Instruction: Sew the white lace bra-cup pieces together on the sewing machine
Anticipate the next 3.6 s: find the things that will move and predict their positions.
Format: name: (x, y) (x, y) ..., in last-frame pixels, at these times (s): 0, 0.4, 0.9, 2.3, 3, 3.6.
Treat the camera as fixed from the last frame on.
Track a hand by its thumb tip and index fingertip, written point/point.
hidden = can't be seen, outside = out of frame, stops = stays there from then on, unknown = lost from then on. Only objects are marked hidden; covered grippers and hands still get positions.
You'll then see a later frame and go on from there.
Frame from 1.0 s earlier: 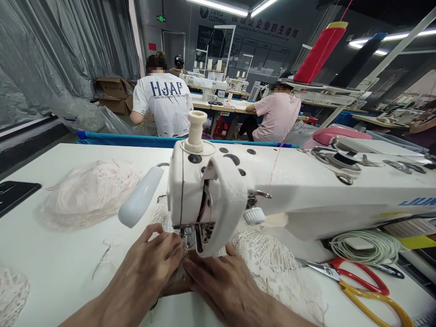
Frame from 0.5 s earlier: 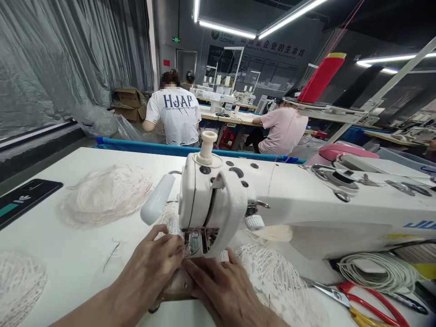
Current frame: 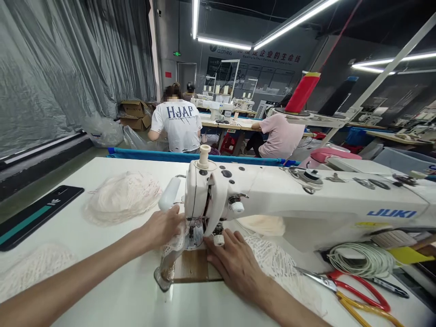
white lace bra-cup piece: (177, 286) outside outside (202, 252) (197, 249) (196, 246)
right hand: (210, 253)/(207, 243) outside outside (198, 252)/(209, 246) (204, 269)/(204, 276) (189, 296)/(197, 260)

